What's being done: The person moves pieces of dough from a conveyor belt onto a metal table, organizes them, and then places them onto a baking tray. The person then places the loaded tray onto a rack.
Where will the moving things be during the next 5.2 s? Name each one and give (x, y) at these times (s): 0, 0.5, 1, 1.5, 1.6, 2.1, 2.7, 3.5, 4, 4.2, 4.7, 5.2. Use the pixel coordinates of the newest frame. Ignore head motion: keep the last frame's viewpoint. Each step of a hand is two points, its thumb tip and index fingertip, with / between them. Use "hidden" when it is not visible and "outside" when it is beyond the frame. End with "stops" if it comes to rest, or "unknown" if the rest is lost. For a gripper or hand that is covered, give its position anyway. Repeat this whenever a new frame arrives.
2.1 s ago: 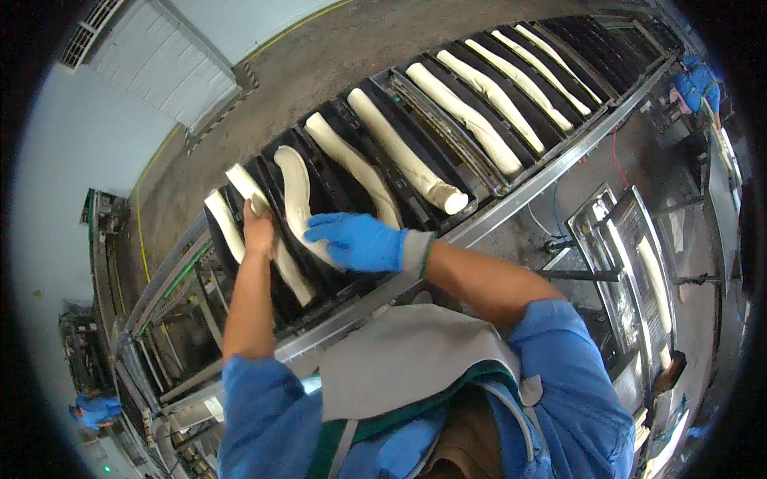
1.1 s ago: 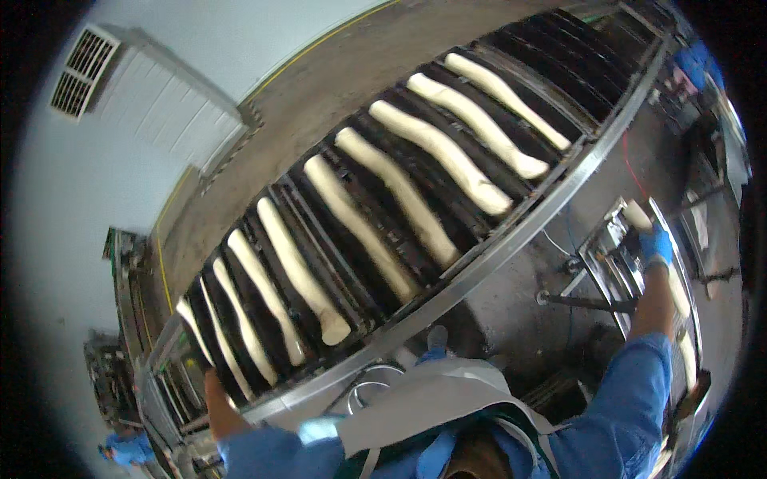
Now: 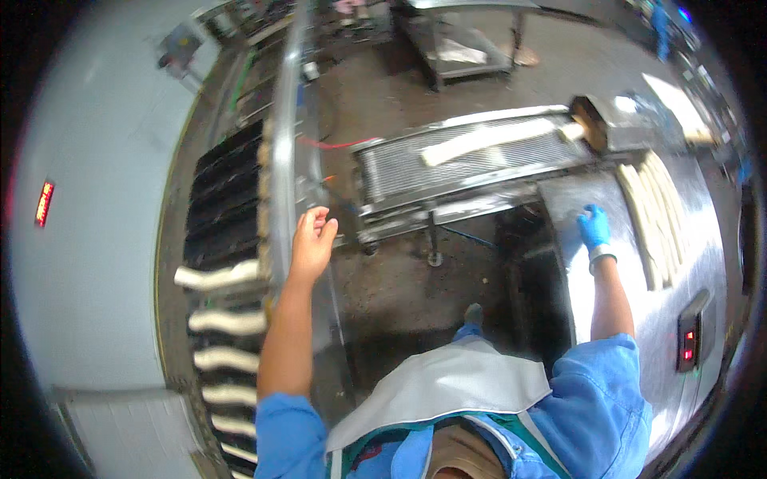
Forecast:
long dough log: (222, 277) (222, 277) (222, 277) (222, 277) (222, 277) (247, 432) (258, 438) (258, 438) hidden hidden hidden hidden
long dough log: (485, 140) (502, 150) (457, 134) (222, 396) (230, 401) (230, 427) (230, 427) (230, 427) hidden hidden hidden hidden
long dough log: (640, 228) (640, 228) (623, 228) (589, 218) (522, 249) (214, 416) (214, 416) (214, 416) (214, 416) hidden hidden hidden
long dough log: (650, 223) (650, 223) (639, 223) (596, 195) (552, 233) (205, 395) (205, 395) (205, 395) (205, 395) hidden hidden hidden
long dough log: (573, 131) (573, 131) (573, 131) (573, 131) (573, 131) (573, 131) (455, 160) (230, 420) (230, 420) hidden hidden hidden
long dough log: hidden hidden hidden hidden hidden hidden (501, 192) (501, 192) (501, 192) (501, 192) (500, 162) (460, 160)
left hand: (335, 220)/(326, 208) (416, 185)/(407, 167) (371, 142)/(375, 136) (224, 371)/(229, 370) (232, 385)/(230, 387) (254, 417)/(248, 423) (267, 429)/(257, 432) (260, 386)/(254, 384) (261, 331)/(258, 324) (292, 298)/(292, 288) (434, 200)/(429, 175) (393, 188)/(394, 164)
right hand: (583, 216)/(589, 208) (645, 256)/(660, 248) (607, 282)/(624, 254) (593, 203)/(587, 179) (561, 216)/(543, 177) (259, 296)/(248, 284) (416, 162)/(419, 149) (303, 301)/(292, 286) (574, 334)/(582, 332) (573, 346)/(592, 347) (584, 255)/(590, 248) (668, 237)/(684, 242)

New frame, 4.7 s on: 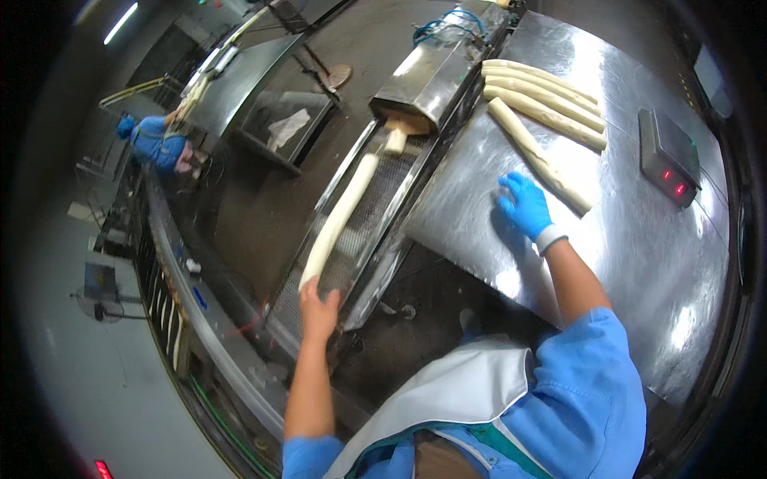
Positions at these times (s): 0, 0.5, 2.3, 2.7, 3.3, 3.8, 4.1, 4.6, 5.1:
long dough log: (339, 218) (328, 237) (513, 209) stops
long dough log: (395, 141) (395, 141) (449, 264) (629, 273) (614, 176) (563, 104) (541, 109) (545, 95) (545, 95)
long dough log: hidden hidden (326, 261) (338, 219) (300, 271) (292, 293) (290, 274) (442, 33) (591, 119)
long dough log: hidden hidden (405, 153) (405, 153) (405, 153) (405, 153) (405, 153) (405, 153) (341, 226)
long dough log: (545, 98) (542, 99) (523, 149) stops
long dough log: (542, 79) (538, 78) (530, 135) stops
left hand: (335, 293)/(313, 276) (309, 305)/(292, 286) (414, 315)/(412, 275) (325, 272)/(308, 254) (282, 321)/(268, 321) (264, 316)/(266, 313) (257, 292)/(261, 291) (424, 9)/(463, 28) (321, 287)/(301, 277)
right hand: (506, 197)/(506, 183) (567, 80)/(583, 66) (480, 317)/(477, 253) (640, 289)/(662, 281) (609, 174)/(614, 153) (559, 105)/(555, 107) (558, 118)/(563, 105) (539, 191)/(549, 157) (569, 171)/(569, 166)

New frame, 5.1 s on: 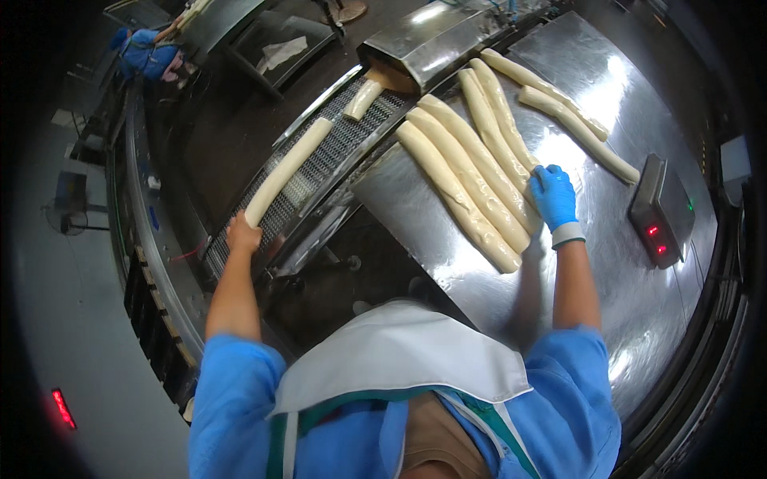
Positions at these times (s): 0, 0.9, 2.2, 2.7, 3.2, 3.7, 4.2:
long dough log: (455, 198) (433, 183) (222, 452) (222, 452) (222, 452) hidden hidden
long dough log: (288, 170) (406, 181) (254, 458) (269, 458) (248, 465) hidden hidden
long dough log: (467, 177) (460, 178) (212, 425) (212, 425) (212, 425) hidden hidden
long dough log: (477, 156) (471, 158) (198, 401) (198, 401) (198, 401) (198, 401) hidden
long dough log: (494, 134) (492, 151) (185, 380) (185, 380) (185, 380) (185, 380) hidden
long dough log: (506, 117) (506, 117) (506, 117) (506, 117) (506, 117) (506, 117) (486, 115)
long dough log: (363, 98) (363, 98) (363, 98) (320, 140) (333, 105) (485, 158) (480, 155)
left hand: (258, 226)/(243, 212) (452, 221)/(456, 207) (263, 452)/(264, 454) (282, 444)/(272, 447) (225, 424)/(220, 422) (202, 339)/(199, 334) (366, 254)/(371, 222)
right hand: (532, 178)/(536, 173) (502, 185)/(495, 186) (175, 341)/(181, 340) (269, 202)/(266, 192) (288, 162)/(284, 150) (498, 209)/(511, 184) (510, 150)/(524, 137)

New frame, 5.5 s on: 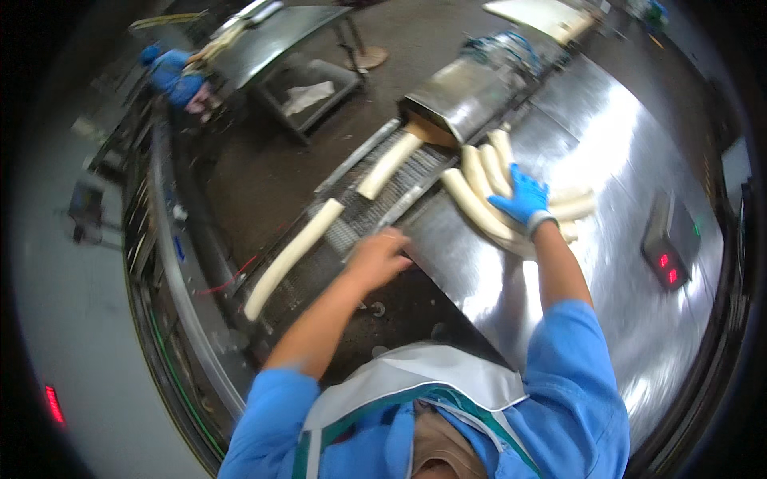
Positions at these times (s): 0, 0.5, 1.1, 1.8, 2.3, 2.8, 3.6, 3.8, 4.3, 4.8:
long dough log: (509, 168) (548, 185) (548, 185) (548, 185) (548, 185) (548, 185) hidden hidden hidden hidden
long dough log: (499, 182) (543, 202) (543, 202) (543, 202) (543, 202) (543, 202) hidden hidden hidden hidden
long dough log: (483, 189) (494, 218) (532, 207) (532, 207) (532, 207) (532, 207) hidden hidden hidden hidden
long dough log: (485, 222) (495, 241) (511, 210) stops
long dough log: (294, 257) (281, 267) (414, 276) (613, 320) (606, 270) (636, 200) (555, 166) stops
long dough log: (389, 164) (389, 164) (389, 164) (329, 217) (503, 229) stops
long dough log: hidden hidden hidden (438, 171) (438, 171) (438, 171) (438, 171) (438, 171) (438, 171) (269, 267)
left hand: (400, 266)/(399, 245) (260, 315)/(248, 305) (384, 289)/(388, 266) (305, 251)/(299, 238) (451, 284)/(456, 256) (430, 290)/(453, 259) (439, 298)/(445, 272) (378, 318)/(376, 294) (237, 375)/(228, 366) (213, 396)/(208, 390)
right hand: (494, 200)/(517, 165) (490, 246)/(499, 217) (414, 302)/(432, 242) (627, 321)/(643, 324) (604, 261)/(612, 245) (616, 200)/(622, 199) (512, 209)/(530, 182) (486, 255)/(499, 220) (399, 192)/(404, 173) (278, 287)/(278, 278)

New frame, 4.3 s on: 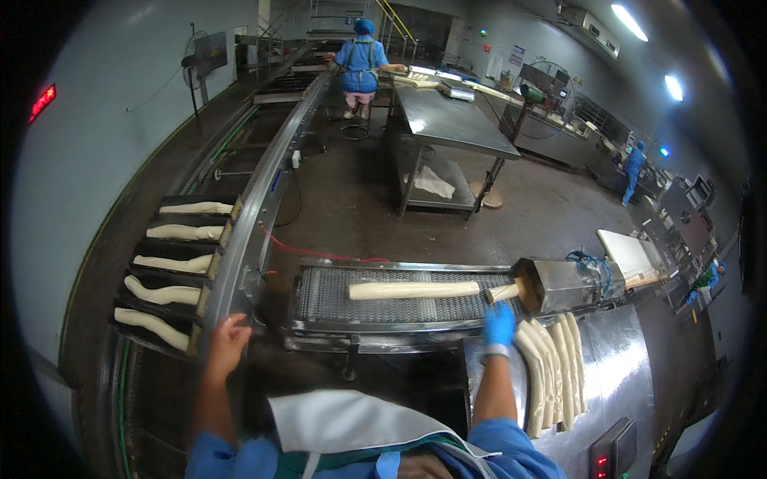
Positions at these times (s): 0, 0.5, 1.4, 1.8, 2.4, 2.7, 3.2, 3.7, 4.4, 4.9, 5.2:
long dough log: (413, 290) (398, 292) (637, 347) (566, 355) (577, 358) stops
long dough log: (503, 291) (503, 291) (503, 291) (503, 291) (503, 291) (414, 289) (386, 287) (389, 286) (570, 363) stops
long dough log: hidden hidden hidden hidden (483, 286) (483, 286) (483, 286) (483, 286) (430, 279) (432, 309) (488, 378)
left hand: (249, 330)/(245, 315) (204, 322)/(201, 311) (324, 304)/(328, 295) (319, 317)/(321, 310) (362, 336)/(361, 329) (365, 314)/(358, 290) (323, 302)/(319, 289) (410, 300)/(405, 285) (399, 302)/(404, 275) (462, 335)/(464, 325) (509, 405)/(509, 401)
right hand: (490, 314)/(500, 305) (345, 301)/(349, 295) (641, 340)/(646, 332) (572, 373)/(584, 365) (563, 377)/(581, 374) (554, 408)/(573, 399) (564, 411)/(571, 411) (552, 419)/(557, 420) (535, 426)/(546, 428) (556, 394)/(561, 390) (551, 396)/(552, 392)

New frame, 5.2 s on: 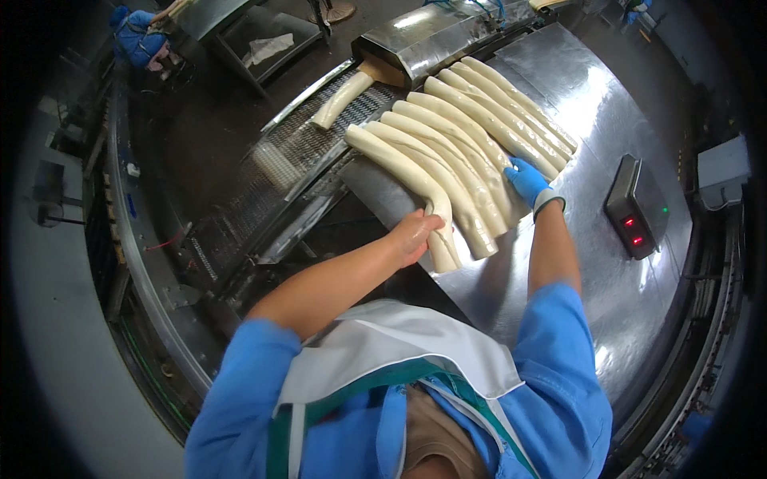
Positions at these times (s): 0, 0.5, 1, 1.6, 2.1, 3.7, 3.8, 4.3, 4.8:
long dough log: (449, 168) (442, 166) (348, 167) (97, 339) (207, 425) stops
long dough log: (441, 182) (425, 175) (303, 197) (105, 344) (134, 358) stops
long dough log: (419, 186) (426, 177) (347, 181) (117, 351) (151, 380) (203, 465) stops
long dough log: (461, 153) (441, 153) (269, 211) (77, 327) (177, 406) (177, 406) (177, 406) hidden hidden
long dough log: (471, 134) (465, 140) (313, 175) (69, 300) (150, 396) (150, 396) (150, 396) (176, 417) (207, 428)
long dough log: (343, 99) (343, 99) (343, 99) (343, 99) (225, 201) (112, 396) (106, 404) (164, 379) (164, 379)
left hand: (440, 218)/(445, 208) (441, 198)/(437, 182) (281, 173)/(320, 153) (113, 340)/(110, 337) (148, 361)/(146, 356) (116, 390)/(111, 391) (109, 404)/(104, 404) (174, 413)/(173, 421) (205, 420)/(203, 431)
right hand: (507, 168)/(507, 161) (495, 180)/(478, 180) (383, 115)/(367, 116) (69, 222)/(70, 231) (233, 223)/(229, 211) (449, 171)/(450, 181) (439, 167)/(442, 177) (322, 143)/(319, 151) (246, 209)/(225, 201)

